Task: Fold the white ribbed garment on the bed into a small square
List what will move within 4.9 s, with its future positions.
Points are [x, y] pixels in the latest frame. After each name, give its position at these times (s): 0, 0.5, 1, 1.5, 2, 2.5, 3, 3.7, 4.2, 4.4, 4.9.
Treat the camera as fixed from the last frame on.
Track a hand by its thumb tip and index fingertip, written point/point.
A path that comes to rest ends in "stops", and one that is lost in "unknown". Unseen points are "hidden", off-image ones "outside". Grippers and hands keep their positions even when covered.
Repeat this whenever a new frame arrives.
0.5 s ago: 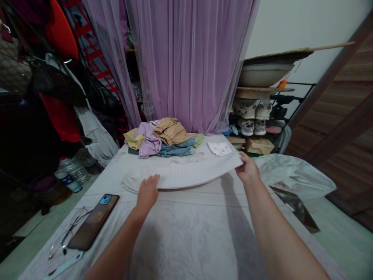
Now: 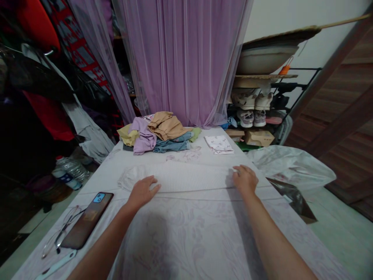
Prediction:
white ribbed garment: [184, 177] [175, 177] [180, 177] [172, 178] [174, 177] [176, 178] [180, 177] [180, 178] [174, 176] [178, 173] [179, 172]
left hand: [158, 185]/[157, 180] [155, 175]/[152, 166] [154, 177]/[151, 170] [128, 176]/[122, 172] [130, 178]/[128, 174] [139, 185]/[134, 177] [134, 183]/[131, 178] [129, 181]/[128, 179] [122, 184]/[116, 174] [142, 184]/[146, 175] [155, 189]/[153, 178]
right hand: [233, 171]/[228, 166] [188, 177]/[190, 169] [217, 175]/[217, 170] [220, 175]/[219, 171] [219, 175]/[218, 170] [150, 177]/[143, 166] [144, 176]/[144, 172] [139, 170]/[138, 170] [140, 164]/[144, 170] [143, 167]/[148, 169] [143, 165]/[148, 166]

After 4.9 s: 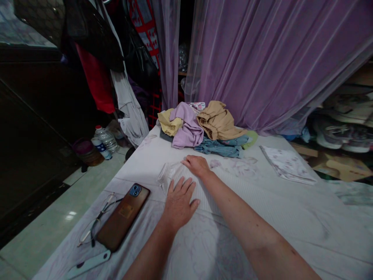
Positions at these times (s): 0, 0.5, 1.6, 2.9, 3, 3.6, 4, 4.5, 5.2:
white ribbed garment: [233, 189] [236, 191] [234, 194] [238, 193] [238, 193] [233, 198] [235, 202] [220, 184] [220, 180]
left hand: [198, 200]/[196, 184] [198, 199]/[192, 182] [198, 200]/[192, 182] [198, 200]/[192, 182] [198, 200]/[192, 182] [169, 183]/[176, 174] [161, 181]/[166, 174] [178, 191]/[187, 191] [185, 180]/[182, 174]
right hand: [182, 162]/[186, 164] [189, 169]/[189, 167] [182, 171]/[183, 172] [189, 168]/[189, 166] [189, 168]/[189, 165] [184, 189]/[184, 188] [183, 192]/[182, 195] [196, 152]/[195, 155] [197, 146]/[195, 147]

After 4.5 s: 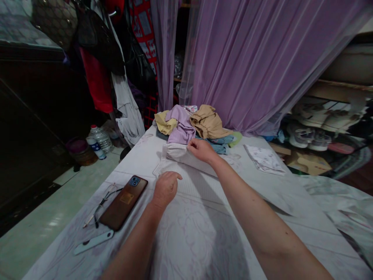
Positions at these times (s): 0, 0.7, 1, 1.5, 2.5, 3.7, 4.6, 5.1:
white ribbed garment: [209, 173] [209, 170] [209, 173] [217, 178] [217, 182] [216, 182] [209, 183] [209, 182]
left hand: [172, 180]/[181, 180] [179, 172]/[176, 168] [178, 170]/[176, 168] [163, 173]/[165, 167] [164, 164]/[155, 156] [159, 170]/[152, 160] [175, 160]/[172, 159] [178, 160]/[176, 154]
right hand: [188, 147]/[188, 149] [189, 141]/[188, 142] [189, 146]/[188, 149] [180, 180]/[179, 183] [281, 199]/[286, 203] [291, 196]/[293, 192] [217, 169]/[215, 166] [209, 164]/[209, 161]

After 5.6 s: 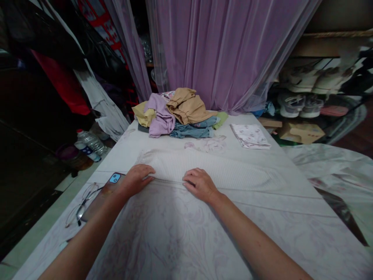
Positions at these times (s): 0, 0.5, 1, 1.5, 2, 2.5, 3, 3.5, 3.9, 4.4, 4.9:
white ribbed garment: [195, 165] [197, 167] [194, 168] [198, 168] [201, 168] [206, 169] [196, 165] [194, 165] [195, 169] [184, 166] [182, 166]
left hand: [153, 177]/[155, 174] [155, 178]/[155, 176] [179, 163]/[177, 152] [181, 161]/[178, 152] [198, 171]/[194, 159] [209, 174]/[203, 161] [220, 180]/[213, 165] [220, 180]/[215, 165] [187, 159]/[190, 156] [165, 158]/[178, 161] [163, 158]/[178, 161]
right hand: [184, 183]/[183, 183] [185, 184]/[185, 186] [204, 174]/[204, 163] [276, 174]/[275, 173] [276, 173]/[274, 173] [267, 174]/[272, 173] [273, 171]/[278, 167] [270, 169]/[273, 166] [214, 162]/[215, 158] [192, 166]/[191, 164] [186, 169]/[186, 167]

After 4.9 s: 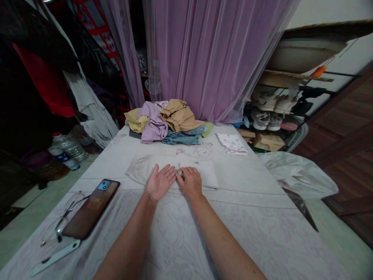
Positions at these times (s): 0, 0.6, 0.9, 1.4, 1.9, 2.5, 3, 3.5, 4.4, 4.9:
left hand: [157, 163]/[171, 166] [186, 183]/[184, 172] [187, 183]/[186, 173] [192, 185]/[191, 175] [203, 190]/[206, 181] [216, 187]/[217, 180] [217, 183]/[218, 179] [215, 178]/[216, 178] [214, 163]/[208, 162] unknown
right hand: [179, 174]/[179, 172] [212, 173]/[213, 168] [214, 176]/[217, 171] [205, 179]/[204, 169] [216, 165]/[214, 166] [215, 165]/[213, 164] [224, 184]/[220, 177] [219, 185]/[218, 178] [221, 188]/[217, 183] [220, 189]/[214, 180]

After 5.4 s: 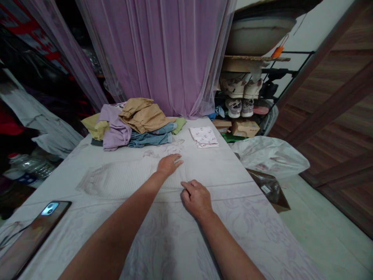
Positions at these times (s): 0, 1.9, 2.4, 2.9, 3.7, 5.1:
white ribbed garment: [133, 178] [115, 178] [118, 178] [154, 173] [158, 174] [154, 177]
left hand: [182, 161]/[181, 158] [95, 172]/[100, 171] [98, 175]/[93, 173] [134, 174]/[131, 166] [166, 175]/[162, 163] [152, 175]/[147, 164]
right hand: [187, 191]/[181, 185] [146, 177]/[148, 175] unknown

